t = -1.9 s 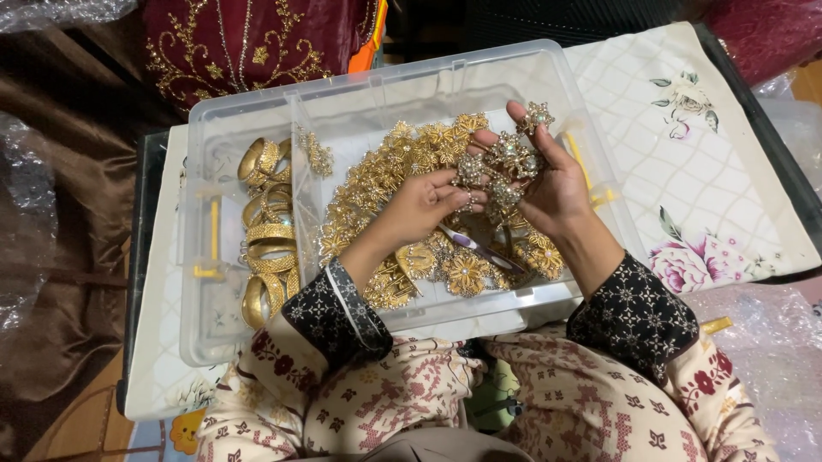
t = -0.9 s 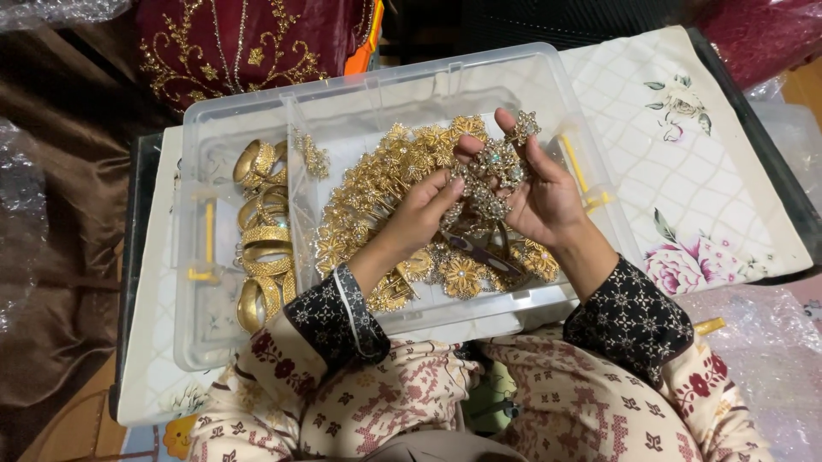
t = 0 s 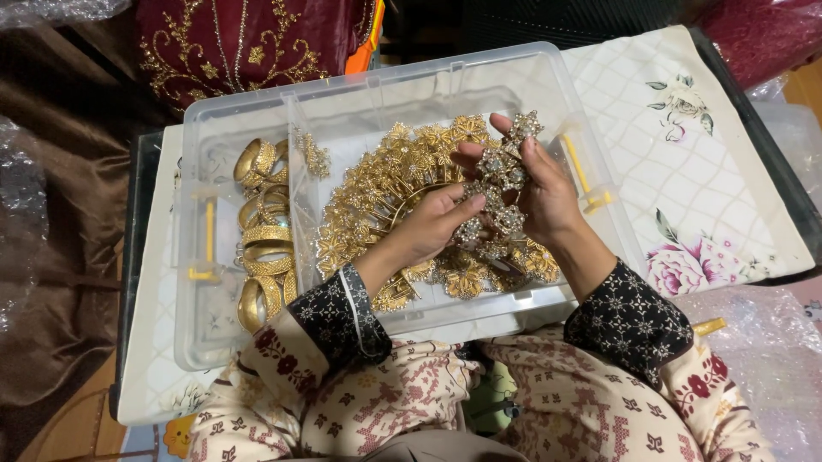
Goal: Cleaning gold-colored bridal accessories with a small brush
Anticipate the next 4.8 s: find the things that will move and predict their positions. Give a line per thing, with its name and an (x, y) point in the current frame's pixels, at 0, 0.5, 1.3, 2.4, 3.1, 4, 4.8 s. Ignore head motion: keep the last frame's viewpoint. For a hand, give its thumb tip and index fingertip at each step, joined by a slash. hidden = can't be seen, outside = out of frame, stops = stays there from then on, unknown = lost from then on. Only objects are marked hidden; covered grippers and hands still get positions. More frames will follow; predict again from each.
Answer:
rhinestone flower necklace: (498, 184) (491, 187) (489, 182) (484, 177) (486, 179) (499, 173) (544, 180)
left hand: (483, 202)/(494, 195) (470, 188)/(473, 182) (469, 183)/(475, 172) (462, 181)/(464, 166) (463, 169)/(460, 165) (473, 169)/(459, 148) (492, 164)/(519, 170)
right hand: (529, 135)/(493, 114) (522, 130)/(487, 115) (517, 135)/(487, 113) (514, 136)/(477, 114) (513, 128)/(482, 139) (531, 130)/(486, 133) (583, 141)/(549, 112)

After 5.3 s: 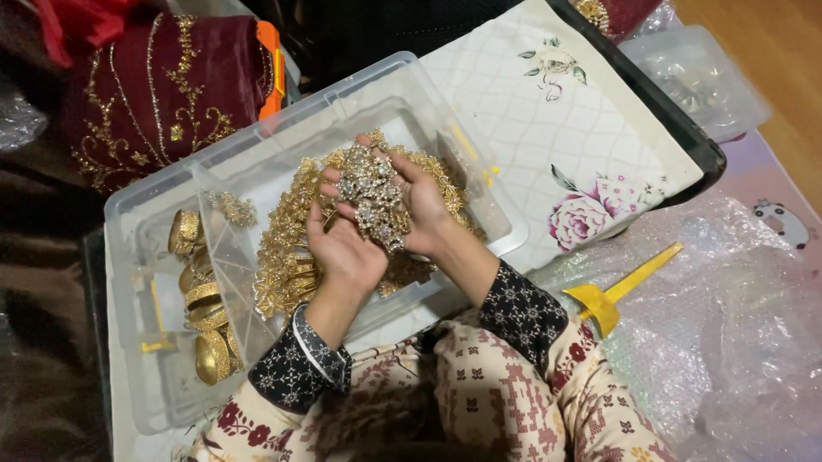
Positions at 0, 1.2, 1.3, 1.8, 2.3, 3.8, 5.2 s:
rhinestone flower necklace: (372, 193) (649, 265) (679, 287) (783, 408) (715, 425) (593, 431) (624, 425)
left hand: (313, 198)/(339, 190) (534, 203)/(597, 219) (573, 210)/(645, 225) (673, 276)/(710, 309) (668, 305)/(686, 342) (763, 412)/(718, 416) (674, 411)/(635, 421)
right hand: (390, 152)/(357, 139) (709, 226)/(680, 168) (748, 253)/(721, 193) outside (768, 424)/(752, 389) (627, 427)/(611, 412) (580, 411)/(595, 424)

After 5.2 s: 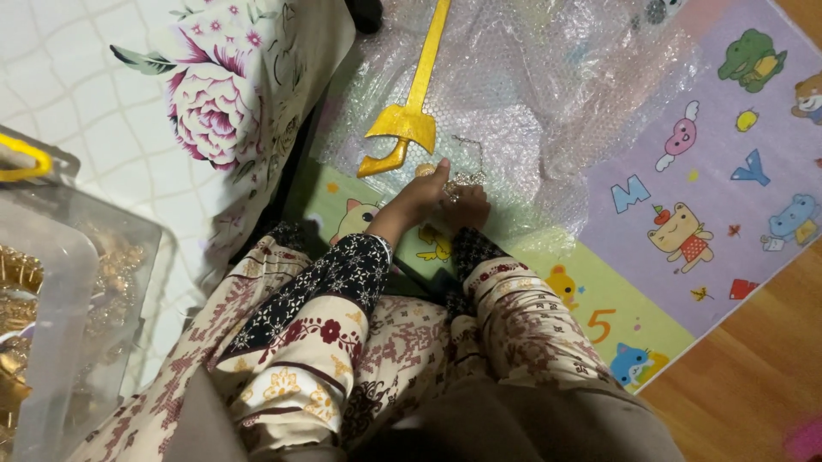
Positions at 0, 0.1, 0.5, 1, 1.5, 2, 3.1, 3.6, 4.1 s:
left hand: (452, 159)/(448, 186) (448, 160)/(446, 186) (447, 155)/(446, 184) (443, 159)/(441, 189) (444, 156)/(442, 189) (449, 151)/(447, 185) (264, 208)/(237, 141) outside outside
right hand: (441, 195)/(458, 195) (439, 193)/(459, 196) (446, 196)/(454, 204) (459, 196)/(462, 201) (472, 207)/(468, 212) (460, 210)/(469, 202) (303, 165)/(335, 112) (36, 262)/outside outside

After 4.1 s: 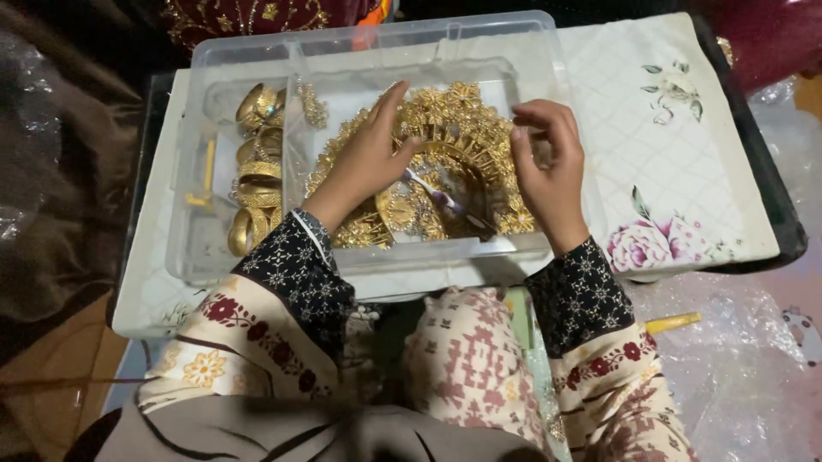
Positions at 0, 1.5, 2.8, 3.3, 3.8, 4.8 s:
purple and white toothbrush: (443, 199) (481, 115) (477, 118) stops
large gold floral crown: (443, 135) (423, 117) (425, 101) (425, 105) (423, 121) (421, 122)
gold flower hair ornament: hidden (458, 225) (458, 225) (458, 225) (464, 234) (464, 199)
left hand: (419, 140)/(405, 76) (452, 196)/(435, 160) (405, 140)/(411, 134) (406, 144)/(409, 137) (472, 239)/(473, 214) (464, 166)/(464, 171)
right hand: (514, 130)/(514, 109) (467, 97)/(473, 115) (479, 136)/(480, 121) (476, 136)/(476, 124) stops

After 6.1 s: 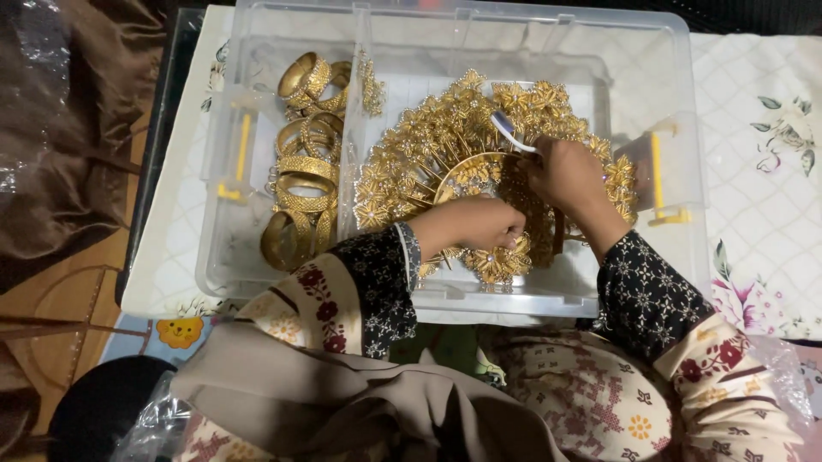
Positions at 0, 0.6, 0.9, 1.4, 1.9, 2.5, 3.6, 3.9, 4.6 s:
purple and white toothbrush: (533, 150) (549, 157) (534, 161) (528, 158) (526, 159) (526, 160) (527, 159) (527, 161) (544, 151)
large gold floral crown: (478, 135) (488, 136) (482, 134) (478, 135) (477, 136) (476, 137) (475, 136) (476, 134) (497, 133)
gold dangling earring: (372, 95) (372, 95) (372, 95) (372, 95) (372, 95) (373, 91) (371, 88) (373, 84) (499, 140)
left hand: (510, 250)/(503, 242) (452, 170)/(452, 167) (430, 172)/(430, 174) (451, 161)/(439, 163) (353, 59)/(354, 78) (352, 66)/(352, 59) (341, 67)/(344, 59) (346, 52)/(351, 49) (493, 95)/(500, 89)
right hand: (534, 172)/(536, 157) (546, 178)/(551, 162) (523, 178)/(539, 153) (514, 171)/(529, 156) (518, 167)/(526, 158) (520, 169)/(528, 162) (521, 170)/(529, 165) (522, 170)/(529, 163) (508, 146)/(503, 115)

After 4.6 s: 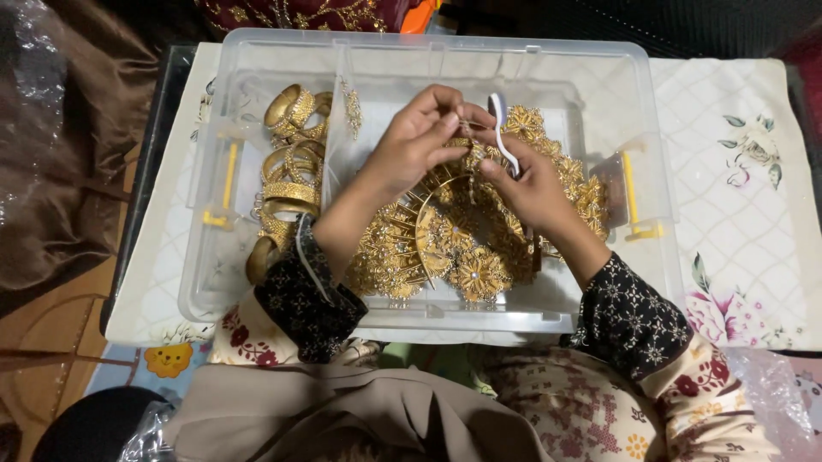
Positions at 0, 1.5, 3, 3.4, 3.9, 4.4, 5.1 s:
purple and white toothbrush: (515, 167) (520, 162) (510, 154) (501, 173) (502, 170) (494, 186) (502, 171)
gold dangling earring: (471, 158) (481, 158) (466, 154) (459, 150) (456, 143) (452, 144) (466, 150)
left hand: (460, 117)/(465, 111) (463, 140)/(473, 174) (450, 130)/(470, 124) (442, 135)/(466, 123) (435, 125)/(457, 115) (433, 127)/(453, 115) (451, 126)/(478, 125)
right hand: (480, 164)/(475, 135) (493, 151)/(494, 162) (512, 154)/(500, 150) (502, 175)/(496, 181) (502, 173)/(499, 182) (497, 187)/(491, 195) (505, 172)/(497, 180)

